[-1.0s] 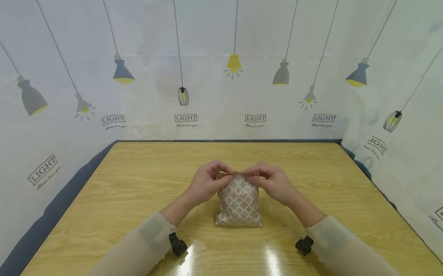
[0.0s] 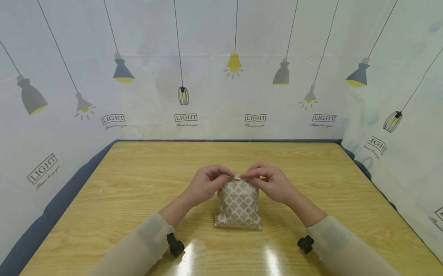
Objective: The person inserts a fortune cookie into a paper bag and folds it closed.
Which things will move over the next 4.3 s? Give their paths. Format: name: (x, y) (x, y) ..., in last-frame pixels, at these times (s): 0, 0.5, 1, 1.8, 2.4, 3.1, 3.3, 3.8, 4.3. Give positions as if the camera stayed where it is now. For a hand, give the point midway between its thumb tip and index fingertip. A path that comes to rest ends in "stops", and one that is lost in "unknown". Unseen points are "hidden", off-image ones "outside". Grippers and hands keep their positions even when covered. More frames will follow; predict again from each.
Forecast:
brown and white patterned paper bag: (238, 203) (238, 199) (238, 196) (238, 193) stops
left hand: (231, 174) (233, 172) (237, 172) (233, 171) (227, 169) (230, 169) (229, 168) stops
right hand: (245, 177) (244, 170) (242, 172) (244, 170) (252, 169) (251, 169) stops

